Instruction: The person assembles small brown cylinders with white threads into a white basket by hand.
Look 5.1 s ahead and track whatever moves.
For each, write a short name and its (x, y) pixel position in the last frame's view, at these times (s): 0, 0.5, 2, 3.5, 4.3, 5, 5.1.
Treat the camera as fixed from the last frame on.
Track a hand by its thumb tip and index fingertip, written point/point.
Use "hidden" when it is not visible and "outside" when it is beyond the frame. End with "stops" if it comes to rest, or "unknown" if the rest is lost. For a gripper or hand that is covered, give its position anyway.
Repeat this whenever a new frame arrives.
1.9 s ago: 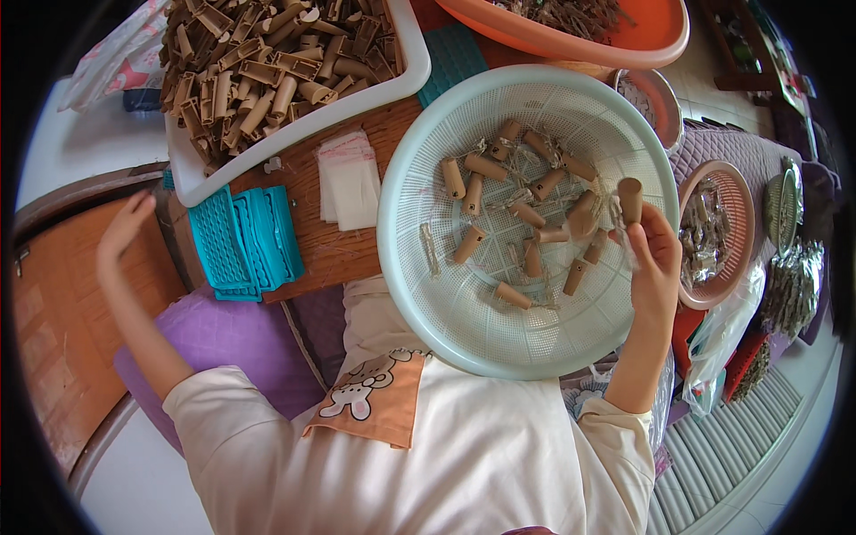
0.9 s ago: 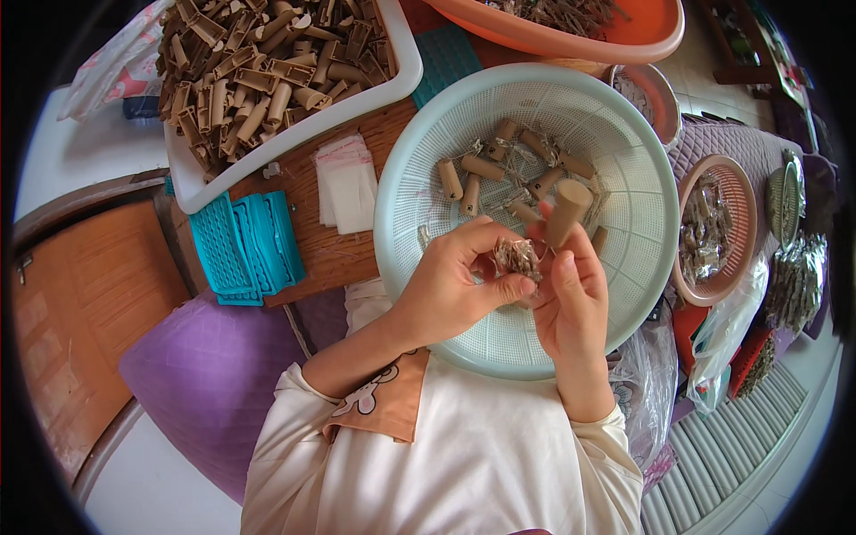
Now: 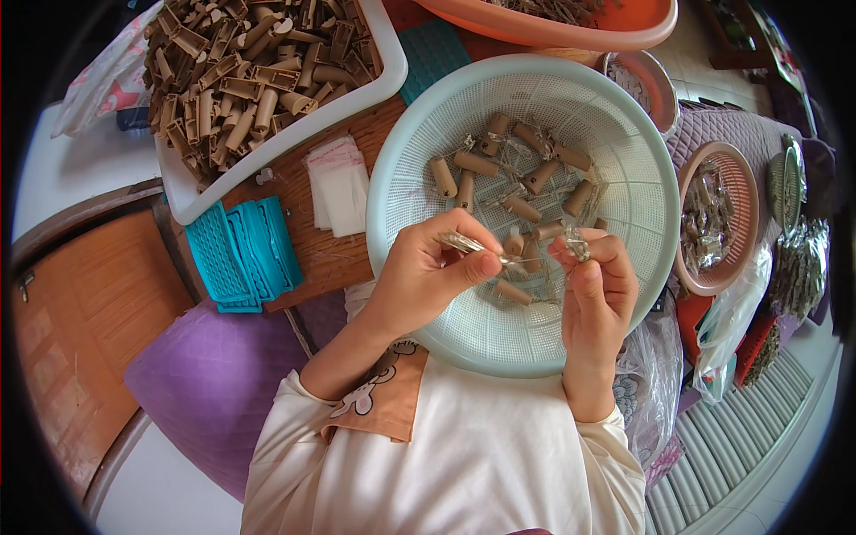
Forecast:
brown cylinder with thread bundle: hidden hidden (548, 317) (555, 284) (585, 308) (563, 276) (563, 273)
brown cylinder with thread bundle: (514, 249) (496, 214) (527, 239) (444, 159) (459, 137) (487, 145) (467, 144)
left hand: (496, 263)/(490, 255) (487, 238)/(495, 234) (496, 237)/(507, 233) (497, 273)/(491, 240) (505, 266)/(510, 241) (511, 260)/(511, 249) (514, 259)/(510, 246)
right hand: (583, 262)/(571, 258) (514, 315)/(519, 296) (579, 247)/(548, 259) (545, 285)/(545, 271) (583, 314)/(570, 279) (562, 281)/(542, 229) (560, 277)/(542, 235)

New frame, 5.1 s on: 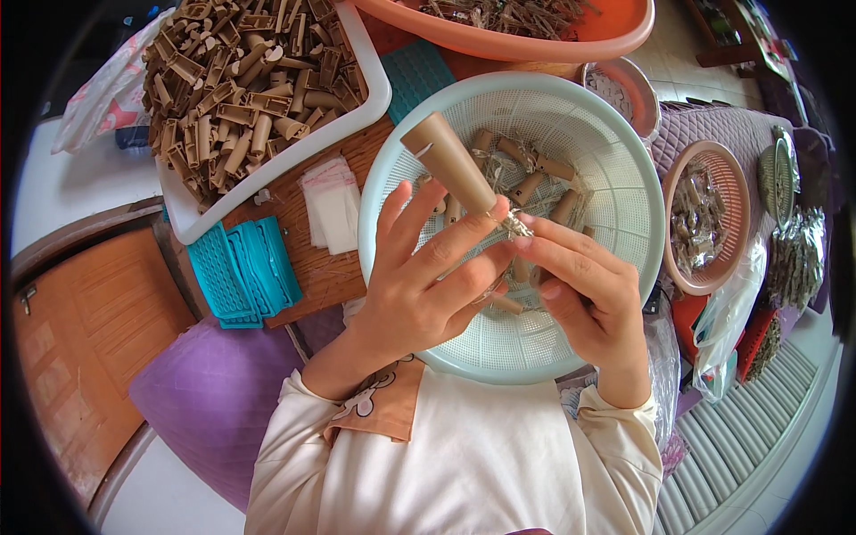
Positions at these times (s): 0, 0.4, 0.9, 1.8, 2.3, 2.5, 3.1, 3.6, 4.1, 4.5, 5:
brown cylinder with thread bundle: (543, 281) (533, 286) (548, 292) (529, 243) (524, 269) (515, 268) (529, 264) (555, 235) (555, 252) (513, 289) (513, 304)
brown cylinder with thread bundle: (449, 163) (410, 178) (484, 176) hidden hidden hidden (500, 274) (491, 280) (473, 293) stops
left hand: (498, 270)/(493, 258) (501, 275)/(502, 245) (506, 299)/(516, 272) (488, 277)/(491, 257) (451, 270)/(467, 254) (431, 253)/(456, 242) (461, 318)/(493, 309) (497, 330)/(492, 328) (482, 308)/(482, 258) (466, 266)/(460, 229) (459, 265)/(446, 255)
right hand: (542, 285)/(520, 246) (535, 293)/(522, 260) (552, 294)/(525, 266) (517, 213)/(489, 217) (513, 239)/(481, 232) (508, 246)/(481, 231) (523, 250)/(506, 229) (544, 246)/(548, 215) (547, 259)/(541, 248) (500, 303)/(509, 287) (493, 324)/(515, 300)

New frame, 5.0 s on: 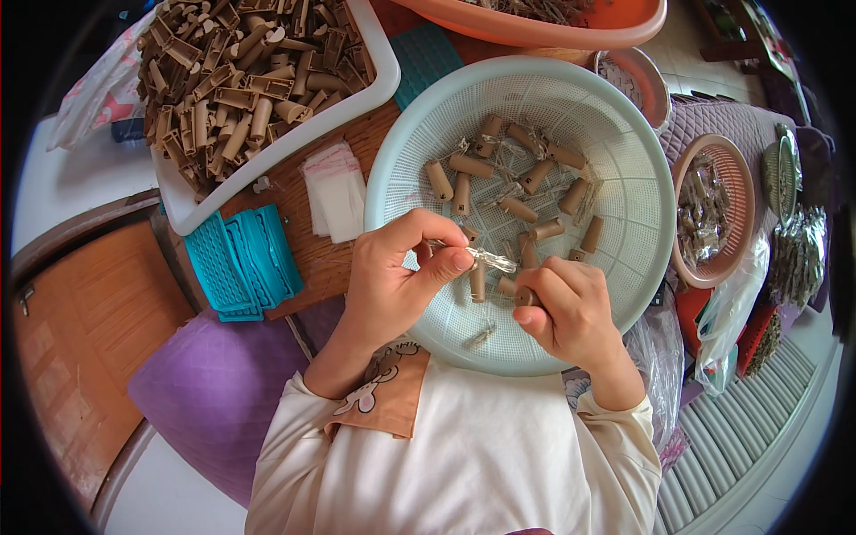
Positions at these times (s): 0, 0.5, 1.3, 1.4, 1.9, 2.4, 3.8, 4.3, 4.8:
brown cylinder with thread bundle: (526, 296) (531, 282) (534, 238) (529, 244) (504, 264) (512, 282) (649, 236) (649, 230) (583, 263)
small clear plastic bag: hidden hidden hidden hidden hidden hidden (346, 188) (342, 192) (374, 231)
left hand: (472, 254)/(456, 245) (456, 258)/(455, 240) (506, 313)/(492, 295) (505, 314)/(494, 294) (502, 295)/(478, 270) (510, 296)/(493, 267) (335, 201)/(329, 198) (328, 203)/(313, 182) (357, 255)/(335, 226)
right hand: (505, 316)/(527, 291) (517, 301)/(532, 275) (534, 258)/(533, 220) (556, 240)/(549, 210) (524, 294)/(516, 271) (529, 296)/(506, 255) (662, 260)/(663, 227) (659, 257)/(668, 223) (579, 296)/(612, 278)

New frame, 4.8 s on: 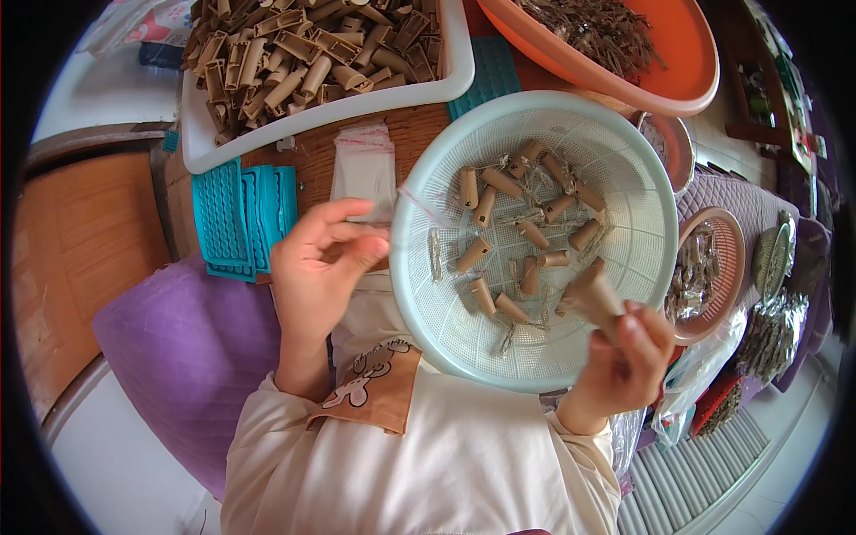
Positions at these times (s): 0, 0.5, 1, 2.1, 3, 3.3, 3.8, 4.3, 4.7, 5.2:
brown cylinder with thread bundle: (598, 297) (559, 289) (538, 290) (533, 304) (526, 260) (534, 264) (541, 267) (536, 272) (544, 283) (554, 297)
small clear plastic bag: (408, 221) (499, 284) (505, 281) (529, 303) (521, 281) (538, 279) (539, 273) (546, 270) (543, 269) (553, 294)
left hand: (385, 240)/(369, 205) (479, 300)/(480, 245) (500, 305)/(508, 242) (510, 322)/(550, 276) (529, 269)/(526, 197) (544, 275)/(542, 208) (531, 277)/(534, 231) (539, 292)/(553, 294) (520, 281)/(533, 270) (504, 272)/(515, 265)
right hand: (586, 325)/(622, 315) (556, 311)/(580, 306) (546, 310)/(567, 298) (535, 317)/(547, 293) (512, 316)/(548, 260) (509, 304)/(547, 261) (572, 311)/(576, 206) (543, 315)/(523, 242) (527, 294)/(520, 245) (506, 307)/(510, 273)

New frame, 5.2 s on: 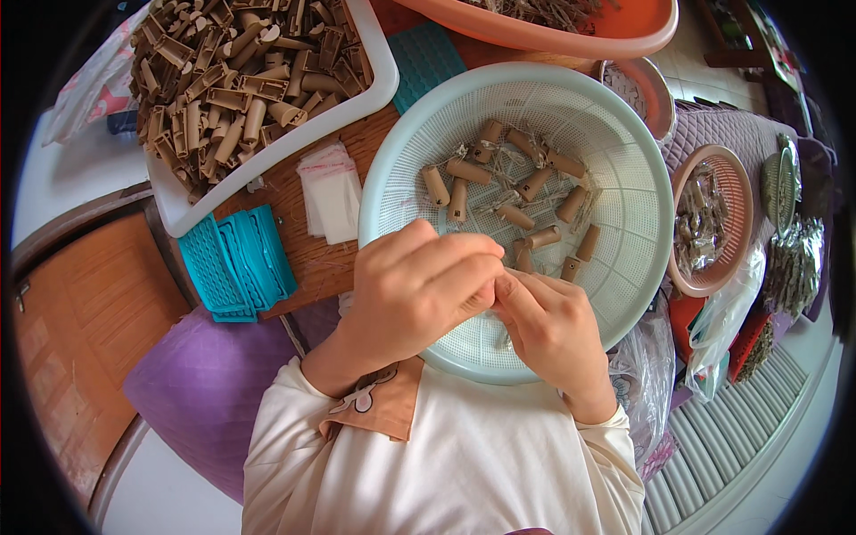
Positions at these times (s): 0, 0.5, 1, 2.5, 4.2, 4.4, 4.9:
brown cylinder with thread bundle: (531, 291) (544, 301) (530, 344) (528, 353) hidden hidden hidden
brown cylinder with thread bundle: (570, 270) (570, 270) (570, 270) (570, 270) (566, 271) (575, 298) (542, 260)
small clear plastic bag: (532, 285) (548, 309) (541, 340) (535, 357) hidden hidden hidden
left hand: (479, 271)/(487, 263) (421, 253)/(437, 256) (514, 296)/(510, 291) (530, 305)/(512, 299) (506, 297)/(511, 264) (520, 320)/(535, 264) (518, 288)/(512, 283)
right hand: (493, 303)/(488, 269) (609, 287)/(564, 252) (603, 315)/(556, 308) (576, 351)/(546, 319) (559, 295)/(546, 273) (574, 311)/(544, 289) (553, 279)/(541, 240)

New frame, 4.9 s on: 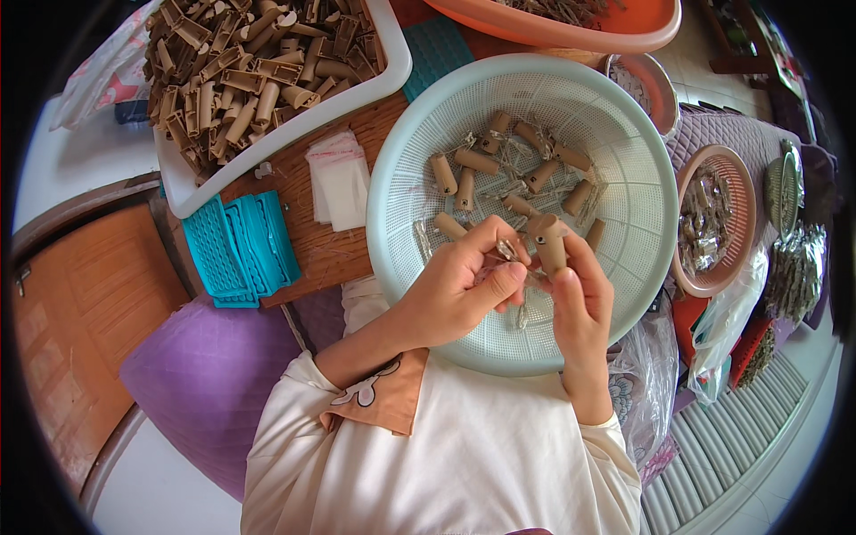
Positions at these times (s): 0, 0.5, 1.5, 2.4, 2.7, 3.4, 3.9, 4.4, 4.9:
brown cylinder with thread bundle: (548, 245) (588, 237) (574, 235) (553, 257) (530, 263) (507, 267) (496, 271) (501, 255) (501, 279)
small clear plastic bag: hidden (339, 166) (333, 190) (477, 267) (478, 268) (502, 264) (512, 259) (507, 255) (513, 261)
left hand: (525, 271)/(518, 268) (344, 206)/(322, 180) (319, 207)/(310, 198) (473, 303)/(466, 251) (474, 301)/(466, 248) (504, 295)/(509, 232) (509, 273)/(509, 212) (503, 254)/(502, 199) (508, 252)/(509, 208)
right hand: (559, 265)/(547, 227) (579, 260)/(589, 221) (574, 259)/(584, 215) (554, 285)/(574, 259) (545, 285)/(561, 260) (520, 270)/(529, 251) (494, 300)/(508, 252) (516, 284)/(541, 248) (533, 264)/(544, 236)

